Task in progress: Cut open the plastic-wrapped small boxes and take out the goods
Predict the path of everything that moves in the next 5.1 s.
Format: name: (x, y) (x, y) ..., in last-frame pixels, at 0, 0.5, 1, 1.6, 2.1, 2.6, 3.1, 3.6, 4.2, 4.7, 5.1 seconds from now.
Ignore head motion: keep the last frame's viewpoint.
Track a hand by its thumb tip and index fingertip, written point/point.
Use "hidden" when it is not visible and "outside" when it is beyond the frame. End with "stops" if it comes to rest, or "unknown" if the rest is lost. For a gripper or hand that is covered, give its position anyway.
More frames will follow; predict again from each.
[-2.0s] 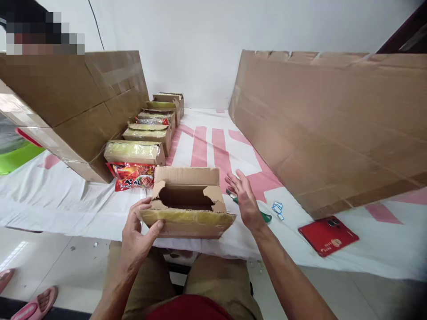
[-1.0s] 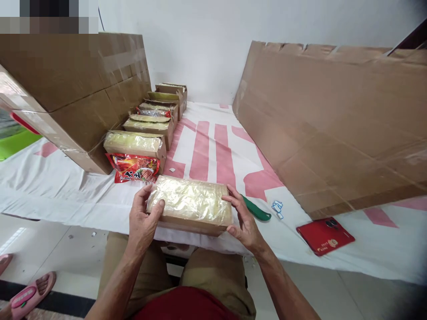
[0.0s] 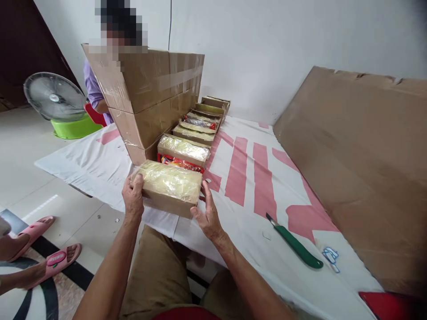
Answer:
small taped cardboard box: (168, 188) (165, 184) (164, 185) (168, 182) (173, 178) (176, 169) (175, 170) (170, 170) stops
small blue-and-white label: (209, 180) (209, 180) (209, 180) (209, 180) (209, 180) (209, 180) (209, 180) (209, 180) (209, 180) (214, 183) (224, 231)
left hand: (138, 175)/(139, 176) (144, 181)/(139, 179) (174, 210)/(148, 196) (182, 202)/(156, 187) (186, 198)/(160, 184) (188, 186)/(164, 173) (188, 188)/(163, 174) (184, 196)/(168, 182) (182, 198)/(169, 183) (180, 197)/(169, 184) (180, 201)/(165, 184)
right hand: (191, 207)/(202, 181) (183, 210)/(196, 189) (199, 217)/(203, 200) (210, 213)/(207, 203) (211, 213)/(207, 204) (210, 214)/(207, 205) (211, 215)/(207, 205) (208, 213)/(205, 200) (213, 192)/(208, 184) (215, 184)/(209, 184) (223, 230)/(219, 225)

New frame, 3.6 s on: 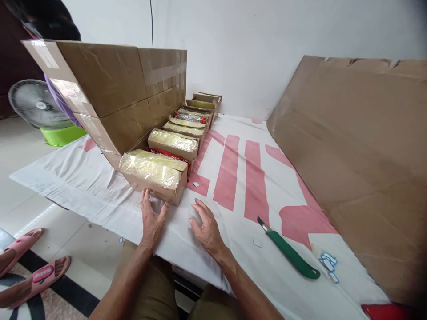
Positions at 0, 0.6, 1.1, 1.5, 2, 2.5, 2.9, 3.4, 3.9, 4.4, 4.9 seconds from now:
small blue-and-white label: (195, 184) (195, 184) (200, 185) (208, 238) (298, 276) (275, 264) (263, 252) stops
left hand: (166, 201)/(149, 187) (165, 204)/(150, 189) (163, 203)/(151, 189) (162, 207)/(145, 189) (183, 230)/(182, 219) (181, 230)/(180, 220) (179, 229)/(181, 221) (180, 225)/(184, 219) stops
right hand: (193, 218)/(189, 204) (199, 195)/(194, 186) (201, 185)/(196, 186) (208, 237)/(204, 232) (303, 279)/(297, 272) (280, 265)/(273, 258) (281, 268)/(273, 255) (260, 275)/(252, 268) (262, 275)/(255, 267) stops

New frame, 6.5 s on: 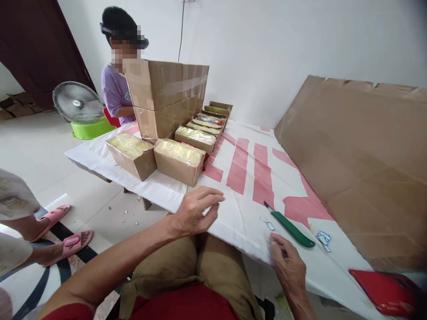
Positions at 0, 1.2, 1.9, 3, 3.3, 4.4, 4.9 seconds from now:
small taped cardboard box: (131, 156) (118, 163) (233, 200) (238, 199) (236, 196) (235, 199) (237, 201)
green utility knife: (290, 227) (290, 227) (290, 227) (308, 216) (265, 200) (252, 194) (269, 202)
left hand: (216, 205)/(229, 203) (94, 160)/(93, 165) (202, 210)/(199, 194) (207, 188)/(203, 176) (209, 190)/(209, 175) (206, 191)/(208, 178) (205, 192)/(207, 178)
right hand: (273, 242)/(269, 237) (134, 195)/(138, 175) (251, 228)/(253, 217) (316, 222)/(303, 214) (270, 205)/(259, 198) (268, 201)/(267, 208) (277, 205)/(282, 214)

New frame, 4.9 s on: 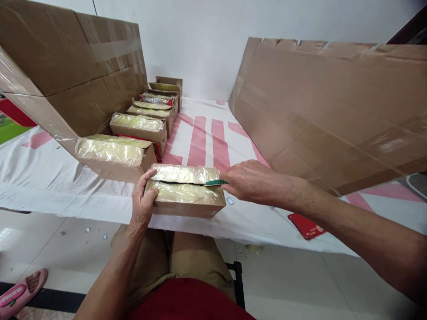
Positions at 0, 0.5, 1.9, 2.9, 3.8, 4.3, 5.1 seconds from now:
small taped cardboard box: (187, 190) (186, 190) (178, 198) (180, 186) (187, 188) (187, 188) (197, 151)
green utility knife: (218, 182) (261, 182) (251, 200) stops
purple tissue pack: hidden hidden (178, 189) (176, 186) (176, 186) (175, 186) (231, 198)
left hand: (153, 189)/(155, 172) (153, 188)/(154, 171) (155, 200)/(151, 197) (157, 201)/(149, 189) (172, 207)/(162, 194) (170, 207)/(162, 196) (182, 173)/(168, 161)
right hand: (225, 183)/(231, 190) (263, 183)/(262, 189) (208, 205)/(197, 201) (183, 197)/(175, 179) (183, 196)/(181, 185) (179, 184)/(182, 187) (243, 177)/(242, 191)

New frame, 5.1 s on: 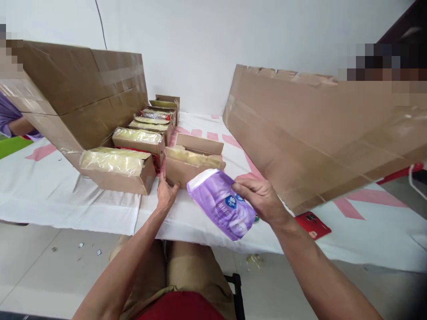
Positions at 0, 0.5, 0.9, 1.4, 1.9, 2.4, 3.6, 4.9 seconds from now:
purple tissue pack: (222, 204) (183, 219) (162, 203) (152, 157) (105, 204) (101, 203) (117, 189) (129, 163)
left hand: (180, 183)/(166, 171) (169, 226)/(168, 193) (142, 218)/(145, 185) (112, 186)/(107, 144) (82, 221)/(88, 204) (75, 221)/(85, 200) (114, 201)/(110, 205) (141, 184)/(139, 181)
right hand: (231, 185)/(233, 198) (193, 207)/(186, 204) (174, 234)/(191, 182) (158, 189)/(189, 128) (116, 226)/(132, 186) (127, 213)/(120, 188) (129, 218)/(121, 204) (177, 211)/(170, 206)

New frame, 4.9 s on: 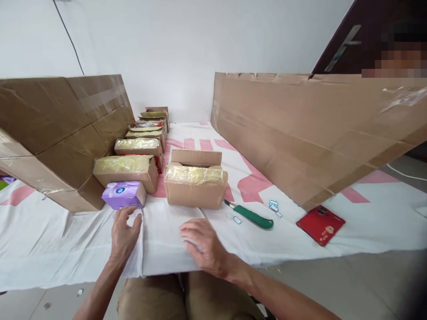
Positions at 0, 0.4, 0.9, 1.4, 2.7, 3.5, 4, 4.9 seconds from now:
small taped cardboard box: (195, 181) (197, 182) (175, 229) (176, 224) (113, 219) (109, 216) stops
left hand: (140, 213)/(137, 209) (178, 177)/(171, 173) (138, 255)/(131, 244) (140, 245)/(128, 233) (96, 251)/(74, 251) (136, 247)/(110, 237) (137, 247)/(114, 237) (137, 247)/(116, 237)
right hand: (185, 239)/(177, 235) (220, 185)/(220, 177) (218, 240)/(215, 229) (212, 187)/(199, 182) (152, 238)/(151, 215) (155, 239)/(149, 220) (157, 235)/(149, 227) (150, 235)/(150, 228)

